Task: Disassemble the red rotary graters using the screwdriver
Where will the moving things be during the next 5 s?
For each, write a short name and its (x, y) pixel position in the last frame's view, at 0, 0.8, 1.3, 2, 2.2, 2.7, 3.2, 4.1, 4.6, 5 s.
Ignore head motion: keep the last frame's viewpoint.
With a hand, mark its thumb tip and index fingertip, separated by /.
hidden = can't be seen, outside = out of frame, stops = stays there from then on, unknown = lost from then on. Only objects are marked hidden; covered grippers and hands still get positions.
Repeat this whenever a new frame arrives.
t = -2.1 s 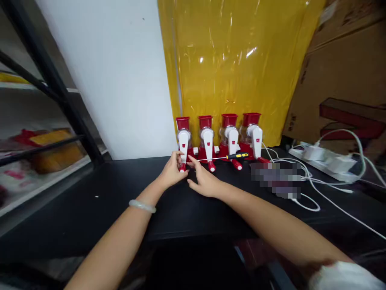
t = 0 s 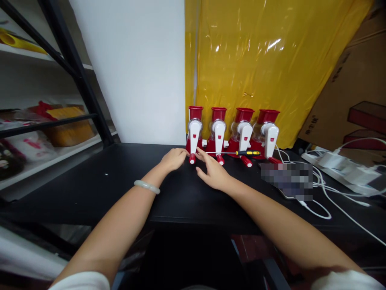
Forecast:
left hand: (185, 153)/(190, 158) (185, 153)/(190, 158) (185, 153)/(190, 158) (186, 154)/(191, 160) (186, 154)/(190, 160) (192, 152)/(189, 163) (193, 153)/(191, 161) (193, 153)/(189, 159) (190, 152)/(191, 160) (191, 150)/(189, 161)
right hand: (198, 169)/(196, 147) (197, 169)/(194, 147) (197, 168)/(195, 147) (196, 169)/(192, 150) (196, 169)/(192, 150) (194, 175)/(190, 151) (192, 179)/(189, 152) (192, 180)/(188, 156) stops

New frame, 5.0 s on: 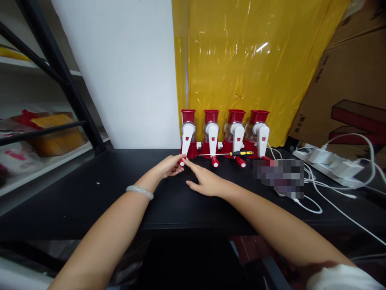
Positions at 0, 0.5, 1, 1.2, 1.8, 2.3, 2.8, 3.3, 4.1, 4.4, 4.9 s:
red rotary grater: (189, 136) (189, 136) (189, 136) (189, 136) (189, 134) (184, 135) (169, 141) (179, 136) (187, 136) stops
yellow and black screwdriver: (231, 154) (231, 154) (231, 154) (231, 154) (231, 154) (231, 154) (231, 154) (231, 154) (231, 154) (236, 150) (221, 181)
left hand: (186, 154)/(184, 165) (184, 156)/(187, 164) (183, 153)/(179, 159) (181, 148)/(172, 145) (198, 133)/(183, 120) (188, 134)/(175, 120) (167, 140)/(161, 120) (184, 133)/(170, 125) (184, 126)/(172, 128) (177, 139)/(173, 141) (175, 143)/(173, 147)
right hand: (188, 184)/(181, 158) (188, 184)/(180, 160) (187, 185)/(181, 162) (188, 185)/(181, 165) (187, 184)/(180, 178) (187, 183)/(182, 178) (188, 183)/(182, 180) (203, 149)/(198, 147) (244, 156)/(240, 152) (248, 155)/(248, 150) (237, 186)/(233, 181)

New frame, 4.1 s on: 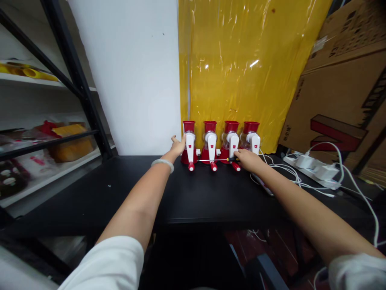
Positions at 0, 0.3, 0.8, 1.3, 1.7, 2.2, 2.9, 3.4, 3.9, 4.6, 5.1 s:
red rotary grater: (189, 144) (189, 144) (189, 144) (189, 144) (189, 144) (189, 144) (191, 143) (199, 143) (206, 143) stops
red rotary grater: (210, 143) (210, 143) (210, 143) (210, 143) (210, 143) (210, 143) (210, 143) (218, 142) (226, 142) stops
red rotary grater: (231, 142) (231, 142) (231, 142) (231, 142) (231, 142) (231, 142) (231, 142) (237, 142) (244, 143) stops
red rotary grater: (251, 141) (251, 141) (251, 141) (251, 141) (251, 141) (258, 138) (266, 134) (271, 120) (276, 98) (190, 120) (171, 145)
yellow and black screwdriver: (228, 160) (232, 156) (220, 184) stops
red food pusher: (252, 126) (252, 126) (252, 126) (252, 126) (252, 126) (260, 122) (273, 116) (279, 101) (287, 73) (194, 97) (170, 127)
left hand: (187, 135)/(176, 137) (181, 147)/(177, 148) (179, 150)/(177, 154) (180, 154)/(178, 154) (182, 155)/(180, 152) (189, 159)/(177, 144) (194, 157)/(186, 145) (201, 157)/(193, 145) (209, 156)/(200, 145) (167, 120)/(172, 121) (176, 154)/(164, 142)
right hand: (240, 161)/(236, 158) (242, 160)/(243, 156) (234, 187)/(230, 184) (236, 185)/(231, 179) (256, 143)/(258, 138) unknown

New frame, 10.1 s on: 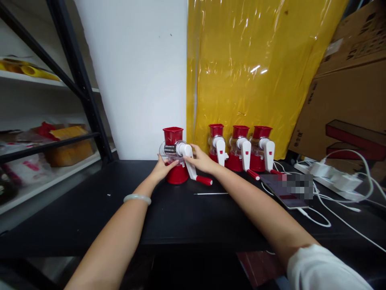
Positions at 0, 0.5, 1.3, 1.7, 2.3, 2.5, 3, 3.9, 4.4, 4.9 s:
red rotary grater: (175, 155) (180, 156) (186, 158) (186, 158) (186, 159) (186, 159) (186, 160) (178, 156) (172, 154) (173, 155)
red food pusher: (173, 135) (180, 135) (187, 138) (186, 138) (186, 140) (186, 140) (186, 140) (197, 118) (192, 152) (192, 157)
left hand: (179, 161)/(163, 150) (174, 159)/(173, 158) (177, 172)/(176, 157) (172, 164)/(169, 157) (171, 159)/(169, 143) (171, 159)/(170, 144) (171, 159)/(171, 147) (163, 156)/(161, 150) (156, 156)/(154, 150) (158, 156)/(156, 151)
right hand: (186, 157)/(189, 145) (172, 171)/(181, 148) (198, 145)/(199, 136) (193, 152)/(198, 141) (188, 155)/(197, 139) (187, 157)/(197, 138) (196, 136)/(200, 129) (193, 112)/(199, 107) (187, 152)/(196, 148) (187, 156)/(195, 154)

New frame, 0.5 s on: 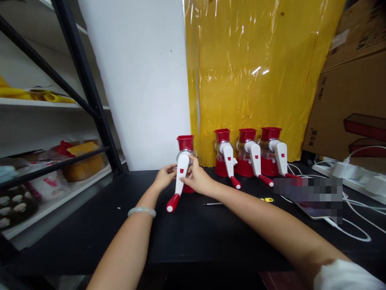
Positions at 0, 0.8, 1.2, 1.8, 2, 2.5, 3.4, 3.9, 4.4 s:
red rotary grater: (186, 164) (193, 165) (193, 165) (193, 167) (193, 166) (193, 167) (185, 163) (179, 161) (180, 163)
red food pusher: (185, 143) (192, 144) (192, 144) (192, 146) (192, 147) (192, 147) (201, 124) (199, 158) (199, 163)
left hand: (181, 167)/(180, 166) (185, 180)/(183, 165) (179, 172)/(176, 165) (178, 167)/(175, 151) (178, 167)/(176, 152) (178, 167)/(177, 154) (170, 165)/(168, 159) (163, 165)/(161, 159) (165, 165)/(163, 159)
right hand: (180, 180)/(187, 155) (204, 151)/(204, 142) (199, 159)/(204, 147) (195, 163)/(203, 145) (194, 164)/(203, 144) (201, 142)/(205, 135) (197, 119)/(202, 112) (194, 159)/(202, 153) (194, 163)/(203, 160)

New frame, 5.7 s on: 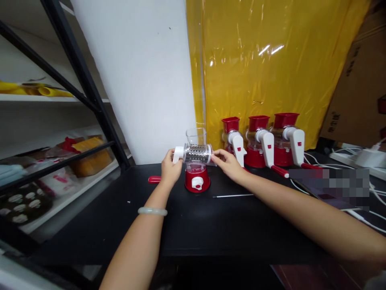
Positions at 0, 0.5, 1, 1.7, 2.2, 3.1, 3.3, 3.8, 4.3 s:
left hand: (181, 159)/(180, 153) (186, 160)/(187, 151) (184, 161)/(186, 151) (184, 159)/(187, 152) (185, 160)/(187, 156) (185, 159)/(187, 157) (185, 158)/(187, 157) (186, 160)/(189, 147) (185, 161)/(187, 149)

